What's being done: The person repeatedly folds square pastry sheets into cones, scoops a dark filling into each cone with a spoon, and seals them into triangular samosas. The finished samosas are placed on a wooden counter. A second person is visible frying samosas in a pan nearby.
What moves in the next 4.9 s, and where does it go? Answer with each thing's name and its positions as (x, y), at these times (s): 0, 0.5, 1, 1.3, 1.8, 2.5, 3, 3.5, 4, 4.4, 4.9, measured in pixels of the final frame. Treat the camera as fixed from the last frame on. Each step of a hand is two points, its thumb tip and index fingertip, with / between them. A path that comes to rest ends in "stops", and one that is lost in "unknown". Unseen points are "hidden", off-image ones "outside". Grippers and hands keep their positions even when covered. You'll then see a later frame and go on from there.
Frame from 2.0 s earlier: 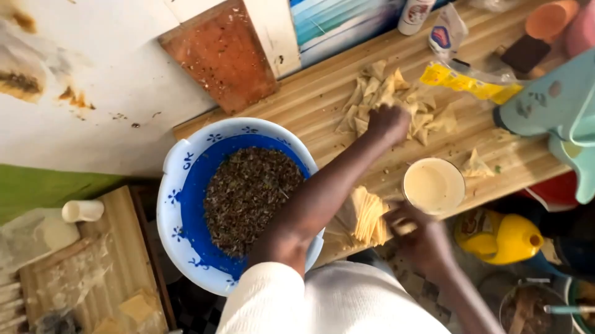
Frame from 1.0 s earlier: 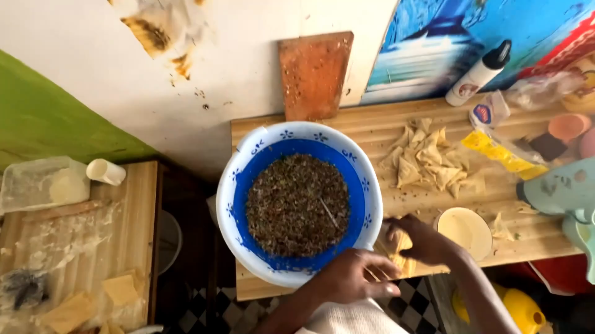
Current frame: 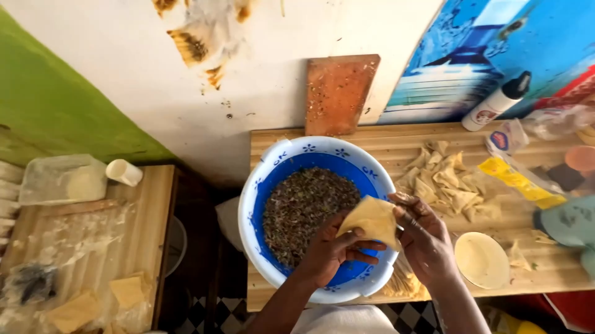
metal spoon: (343, 223) (343, 223) (343, 223) (343, 223) (343, 223) (343, 223) (343, 223) (349, 238) (355, 257) (338, 238) (346, 227)
pastry sheet samosa wrapper: (372, 221) (352, 212) (339, 218) (340, 218) (339, 232) (350, 258) (299, 247) (277, 261) (282, 255) (305, 246) (310, 252)
left hand: (361, 232)/(368, 217) (346, 232)/(337, 206) (341, 225)/(327, 208) (335, 226)/(322, 208) (338, 232)/(323, 217) (366, 274)/(356, 213) (319, 285)/(295, 225) (291, 301)/(268, 224) (297, 293)/(272, 219) (320, 284)/(293, 209) (324, 298)/(310, 218)
right hand: (397, 212)/(391, 197) (363, 232)/(355, 210) (358, 217)/(354, 203) (356, 220)/(360, 200) (358, 230)/(358, 216) (349, 228)/(343, 210) (328, 191)/(332, 196) (355, 216)/(348, 199) (367, 249)/(363, 248) (362, 256)/(355, 245) (349, 230)/(346, 217)

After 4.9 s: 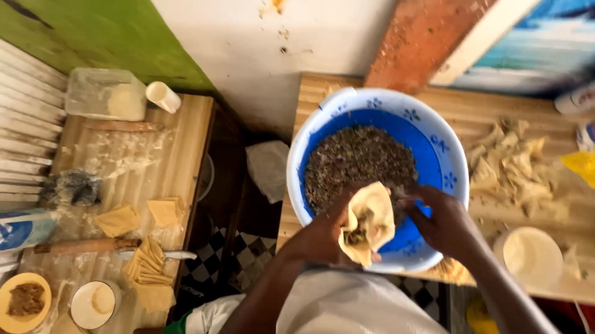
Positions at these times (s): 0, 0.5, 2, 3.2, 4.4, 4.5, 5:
pastry sheet samosa wrapper: (367, 223) (369, 208) (393, 203) (424, 219) (484, 256) (479, 256) (467, 265)
left hand: (374, 272)/(374, 187) (381, 252)/(377, 199) (394, 235)/(398, 211) (424, 218)/(421, 207) (465, 272)/(502, 266) (455, 262)/(490, 258) (454, 255)/(466, 240)
right hand: (407, 206)/(405, 191) (395, 219)/(401, 188) (403, 237)/(398, 203) (502, 256)/(509, 237) (587, 316)/(582, 271) (569, 324)/(570, 287) (457, 299)/(475, 246)

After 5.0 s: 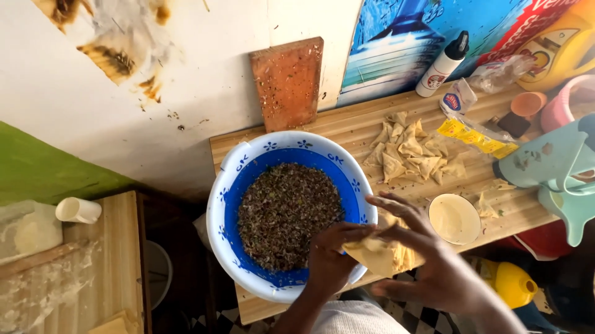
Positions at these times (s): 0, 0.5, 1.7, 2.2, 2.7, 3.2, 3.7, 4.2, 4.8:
pastry sheet samosa wrapper: (377, 254) (371, 226) (455, 144) hidden hidden hidden hidden hidden hidden
left hand: (372, 248)/(372, 232) (361, 214)/(358, 208) (459, 173)/(466, 153) unknown
right hand: (374, 290)/(370, 237) (383, 253)/(400, 246) (477, 253)/(472, 228) (476, 244)/(492, 227) (565, 326)/outside (410, 250)/(407, 218) (370, 218)/(369, 187) (351, 215)/(348, 201) (418, 201)/(419, 183)

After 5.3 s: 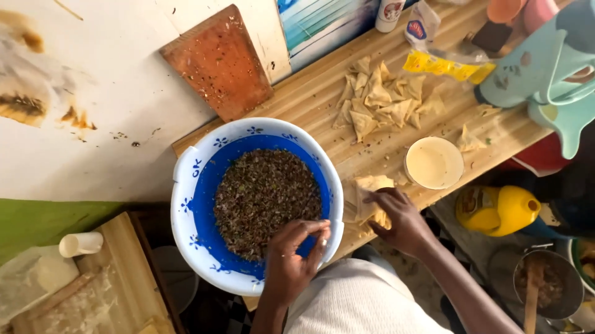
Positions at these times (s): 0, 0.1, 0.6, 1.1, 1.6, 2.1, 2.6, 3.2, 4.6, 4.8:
metal spoon: hidden hidden hidden hidden hidden hidden hidden (326, 184) (326, 208) (313, 185)
pastry sheet samosa wrapper: (374, 190) (375, 187) (387, 171) (333, 210) (289, 232) (252, 263) (201, 298) (238, 245) (256, 247) (228, 254)
left hand: (325, 232)/(325, 224) (342, 236)/(342, 226) (397, 268)/(387, 236) (329, 231)/(326, 191) (302, 239)/(277, 213) (292, 327)/(266, 246) (230, 308)/(203, 275) (262, 259)/(217, 226) (271, 259)/(247, 229) (253, 269)/(227, 234)
right hand: (370, 222)/(367, 198) (372, 219)/(364, 193) (393, 163)/(396, 151) (354, 197)/(348, 176) (297, 230)/(284, 211) (247, 199)/(239, 195) (307, 204)/(297, 205) (316, 202)/(313, 195) (302, 223)/(300, 214) (301, 205)/(305, 202)

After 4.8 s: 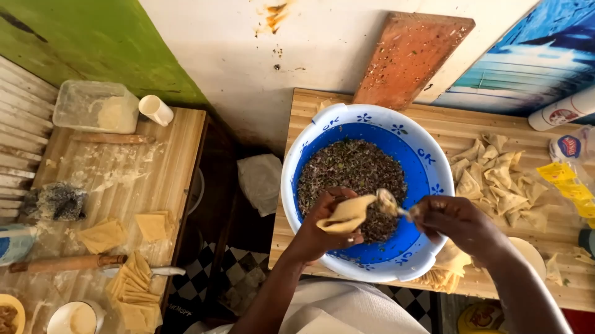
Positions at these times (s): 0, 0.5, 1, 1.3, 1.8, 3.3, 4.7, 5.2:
metal spoon: (398, 209) (376, 205) stops
pastry sheet samosa wrapper: (346, 215) (387, 239) (384, 215) (404, 226) (432, 251) (493, 265) (490, 239) (501, 188)
left hand: (362, 244)/(357, 200) (392, 275)/(391, 219) (394, 251)/(396, 220) (403, 243)/(408, 228) (436, 238)/(448, 230) (489, 277)/(499, 250) (500, 247)/(488, 242) (523, 219)/(518, 196)
right hand: (419, 221)/(420, 222) (390, 214)/(393, 191) (405, 249)/(403, 207) (418, 236)/(425, 214) (437, 264)/(442, 245) outside (507, 261)/(515, 240) (450, 270)/(456, 244)

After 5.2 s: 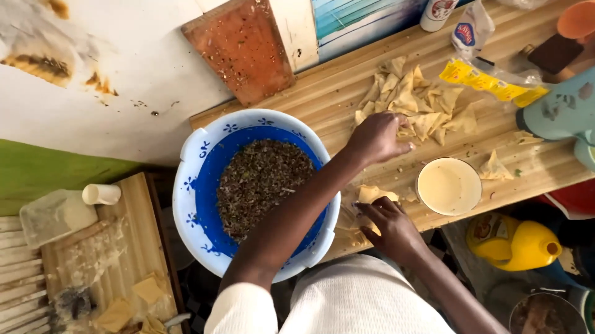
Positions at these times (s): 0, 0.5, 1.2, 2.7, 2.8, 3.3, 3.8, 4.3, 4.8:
metal spoon: (289, 192) (289, 192) (289, 192) (289, 192) (289, 192) (286, 212) (283, 237) (266, 220) hidden
pastry sheet samosa wrapper: (376, 197) (371, 203) (319, 219) (246, 240) (229, 241) (185, 274) (205, 251) (242, 237) (265, 240)
left hand: (412, 149)/(403, 127) (385, 260)/(373, 244) (318, 237)/(324, 216) (264, 276)/(243, 219) (247, 276)/(241, 223) (207, 302)/(174, 247) (227, 276)/(193, 226) (258, 268)/(238, 211) (279, 282)/(269, 223)
right hand: (364, 230)/(359, 204) (378, 195)/(380, 177) (338, 219)/(337, 196) (211, 199)/(205, 195) (248, 182)/(254, 178) (317, 190)/(314, 189) (308, 229)/(304, 224) (303, 239)/(296, 225) (242, 237)/(231, 208)

